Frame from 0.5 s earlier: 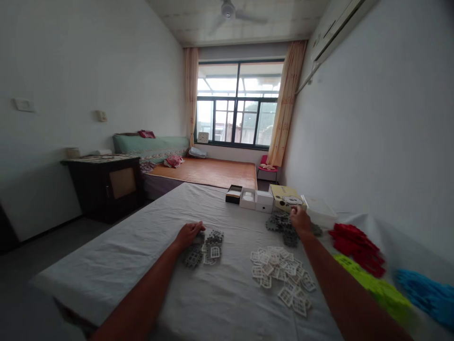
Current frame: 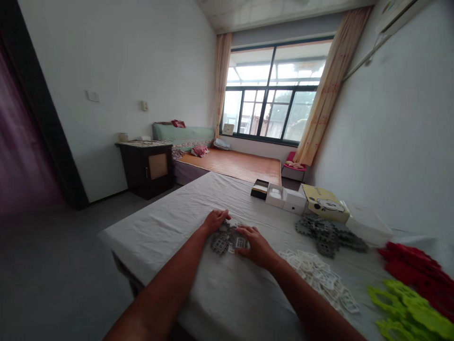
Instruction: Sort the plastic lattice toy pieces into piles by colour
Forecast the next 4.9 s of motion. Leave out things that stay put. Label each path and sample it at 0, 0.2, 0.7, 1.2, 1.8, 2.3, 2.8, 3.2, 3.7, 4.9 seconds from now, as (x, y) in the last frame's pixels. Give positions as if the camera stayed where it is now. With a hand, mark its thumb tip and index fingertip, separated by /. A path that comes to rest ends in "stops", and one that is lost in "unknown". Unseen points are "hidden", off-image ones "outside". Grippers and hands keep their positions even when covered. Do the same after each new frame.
grey toothed frame piece: (241, 244) (250, 246) (256, 252) (261, 258) (261, 258) (261, 258) (261, 258) (261, 258) (261, 258) hidden
white lattice window piece: (241, 242) (250, 244) (256, 250) (261, 257) (261, 257) (261, 257) (261, 257) (261, 257) (261, 257) (298, 249)
grey toothed frame piece: hidden hidden (242, 237) (287, 230) hidden hidden hidden hidden hidden hidden
grey toothed lattice piece: (236, 228) (236, 228) (236, 228) (236, 228) (236, 228) (255, 225) hidden hidden hidden hidden
grey toothed ring piece: hidden hidden hidden (237, 234) (237, 234) (237, 234) (237, 234) (239, 235) (308, 223) hidden
right hand: (239, 253)/(235, 229) (250, 247)/(246, 234) (244, 245)/(242, 229) (290, 237)/(290, 228) (252, 233)/(249, 226) (261, 222)/(259, 222) (289, 222)/(286, 219) (241, 242)/(234, 229) (301, 218)/(304, 212) (304, 257)/(287, 240)

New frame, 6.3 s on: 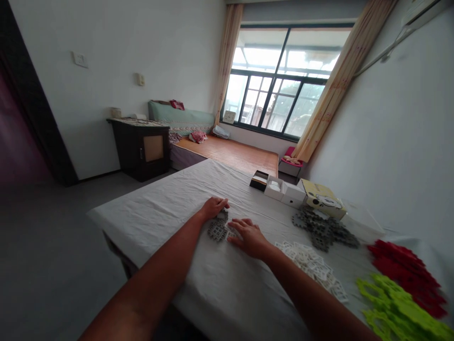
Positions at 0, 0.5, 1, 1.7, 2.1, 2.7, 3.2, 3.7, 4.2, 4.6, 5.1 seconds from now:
white lattice window piece: (233, 228) (249, 241) (255, 248) (261, 242) hidden hidden hidden hidden hidden hidden hidden
white lattice window piece: (231, 235) (231, 235) (231, 235) (231, 235) (231, 235) (231, 235) (256, 241) hidden hidden hidden hidden
grey toothed lattice piece: (218, 231) (218, 231) (218, 231) (218, 231) (218, 231) (218, 231) (218, 231) (218, 231) (221, 226) (312, 213) hidden
right hand: (230, 241)/(229, 225) (247, 240)/(248, 240) (260, 235)/(259, 238) (257, 240)/(252, 239) (248, 245)/(243, 235) (247, 243)/(240, 232) (256, 240)/(253, 242) (238, 247)/(232, 234) (235, 232)/(229, 230) (315, 208)/(314, 204) (216, 243)/(212, 230)

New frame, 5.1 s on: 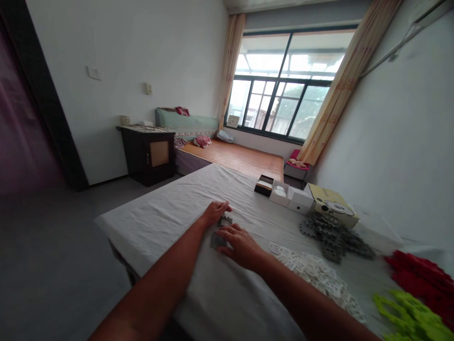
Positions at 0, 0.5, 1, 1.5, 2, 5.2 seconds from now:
grey toothed solid tile: (219, 241) (315, 218) hidden hidden hidden hidden
grey toothed frame piece: (226, 221) (226, 221) (225, 223) (320, 212) hidden hidden
left hand: (230, 203)/(231, 211) (231, 204)/(231, 213) (222, 196)/(227, 201) (227, 198)/(230, 203) (253, 222)/(251, 217) (258, 186)/(260, 188)
right hand: (219, 253)/(215, 238) (310, 216)/(311, 212) (227, 232)/(224, 218) (317, 206)/(320, 203) (334, 260)/(321, 251) unknown

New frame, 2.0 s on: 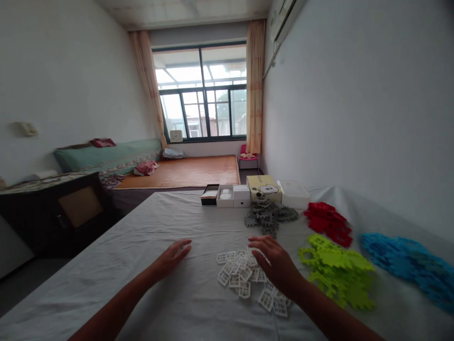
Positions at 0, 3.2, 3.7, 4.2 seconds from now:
small black box with white insert: (210, 195) (209, 197) (207, 199) (209, 247)
left hand: (191, 252)/(194, 244) (202, 203)/(206, 202) (201, 202)/(204, 203) (207, 248)/(209, 249)

